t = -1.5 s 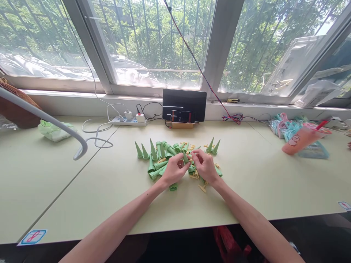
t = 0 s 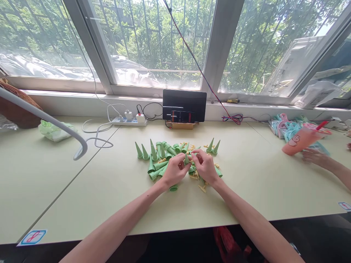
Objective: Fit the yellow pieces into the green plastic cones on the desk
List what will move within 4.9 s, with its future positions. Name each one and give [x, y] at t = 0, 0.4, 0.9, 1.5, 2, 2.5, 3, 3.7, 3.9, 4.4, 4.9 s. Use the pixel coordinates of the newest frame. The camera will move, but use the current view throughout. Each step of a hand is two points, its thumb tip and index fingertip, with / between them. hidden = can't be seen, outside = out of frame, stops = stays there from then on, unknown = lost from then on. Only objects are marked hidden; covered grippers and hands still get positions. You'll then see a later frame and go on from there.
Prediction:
left hand: [191, 163]/[191, 163] [191, 165]/[193, 165] [192, 162]/[191, 161] [191, 159]/[190, 159] [191, 159]/[189, 159] [191, 161]/[189, 160] [189, 161]/[192, 160] [187, 153]/[186, 162] [187, 154]/[187, 167] [191, 158]/[186, 168] [191, 160]/[186, 167]
right hand: [192, 155]/[191, 156] [193, 157]/[191, 156] [191, 156]/[190, 157] [190, 156]/[189, 158] [191, 156]/[190, 158] [191, 155]/[192, 161] [191, 156]/[194, 164] [198, 151]/[196, 157] [195, 153]/[195, 159] stops

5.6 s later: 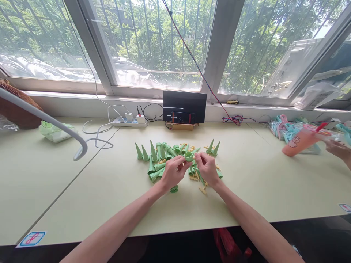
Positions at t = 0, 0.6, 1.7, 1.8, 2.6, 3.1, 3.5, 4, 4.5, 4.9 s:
green plastic cone: [189, 157] [191, 155] [186, 154] [186, 154] [188, 158] [188, 158] [190, 160] [192, 156] [191, 162] [192, 164]
left hand: [191, 162]/[188, 168] [182, 152]/[187, 170] [192, 161]/[188, 171] [192, 162]/[188, 171] [191, 164]/[190, 166] [191, 163]/[190, 166] [191, 163]/[194, 156] [189, 157]/[188, 164] [189, 155]/[190, 172] [190, 157]/[189, 171]

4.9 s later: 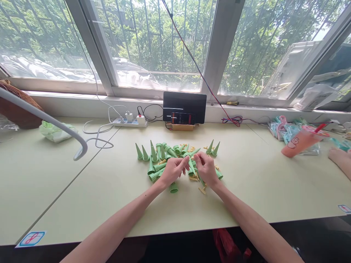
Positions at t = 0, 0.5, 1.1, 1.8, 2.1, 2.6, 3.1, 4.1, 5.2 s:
green plastic cone: [191, 164] [192, 164] [189, 158] [191, 159] [192, 160] [192, 159] [191, 160] [191, 164] [188, 155]
left hand: [190, 157]/[189, 172] [191, 161]/[184, 170] [191, 162]/[183, 168] [191, 163]/[187, 168] [190, 165]/[192, 165] [190, 163]/[193, 161] [185, 154]/[185, 169] [189, 159]/[183, 173] [192, 163]/[184, 169]

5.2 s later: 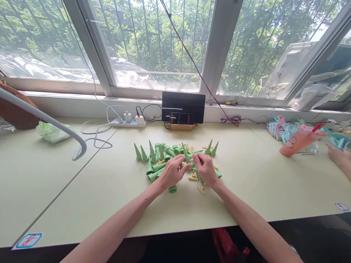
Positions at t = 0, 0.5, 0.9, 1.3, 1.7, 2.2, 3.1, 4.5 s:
green plastic cone: [186, 156] [188, 156] [190, 160] [191, 156] [190, 159] [191, 166] [191, 168] [189, 161]
left hand: [191, 164]/[183, 169] [190, 165]/[188, 165] [189, 164]/[191, 157] [187, 160]/[188, 154] [185, 155]/[187, 170] [190, 158]/[188, 175] [190, 161]/[184, 171] [186, 164]/[193, 160]

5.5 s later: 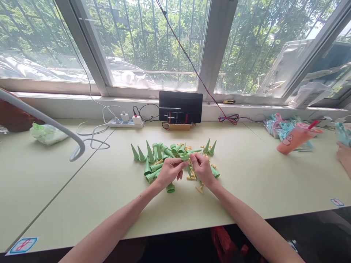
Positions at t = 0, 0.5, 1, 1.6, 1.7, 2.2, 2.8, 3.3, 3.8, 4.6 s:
green plastic cone: [185, 157] [186, 169] [188, 171] [185, 158] [185, 157] [187, 171] [185, 170] [181, 168] [182, 168] [187, 171]
left hand: [190, 162]/[183, 173] [188, 158]/[185, 171] [188, 160]/[185, 171] [189, 163]/[184, 172] [189, 163]/[185, 171] [188, 160]/[183, 172] [188, 158]/[188, 168] [188, 158]/[187, 168] [188, 158]/[186, 168] [189, 161]/[185, 156]

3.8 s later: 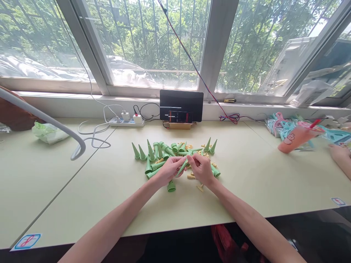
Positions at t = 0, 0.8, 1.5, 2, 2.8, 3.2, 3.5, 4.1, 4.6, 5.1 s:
green plastic cone: [183, 167] [187, 170] [178, 183] stops
left hand: [189, 157]/[187, 167] [190, 160]/[186, 155] [181, 171]/[179, 168] [176, 164]/[176, 164] [175, 164]/[173, 171] [176, 164]/[174, 170] [178, 165]/[179, 166] [178, 167]/[179, 169] [177, 165]/[179, 168] [178, 166]/[177, 167]
right hand: [188, 156]/[194, 167] [191, 155]/[195, 166] [192, 153]/[193, 164] [188, 157]/[191, 163] [190, 165]/[190, 169] [189, 164]/[189, 170] [183, 165]/[183, 168] [181, 168]/[180, 168] [181, 168]/[180, 166] [186, 159]/[184, 161]

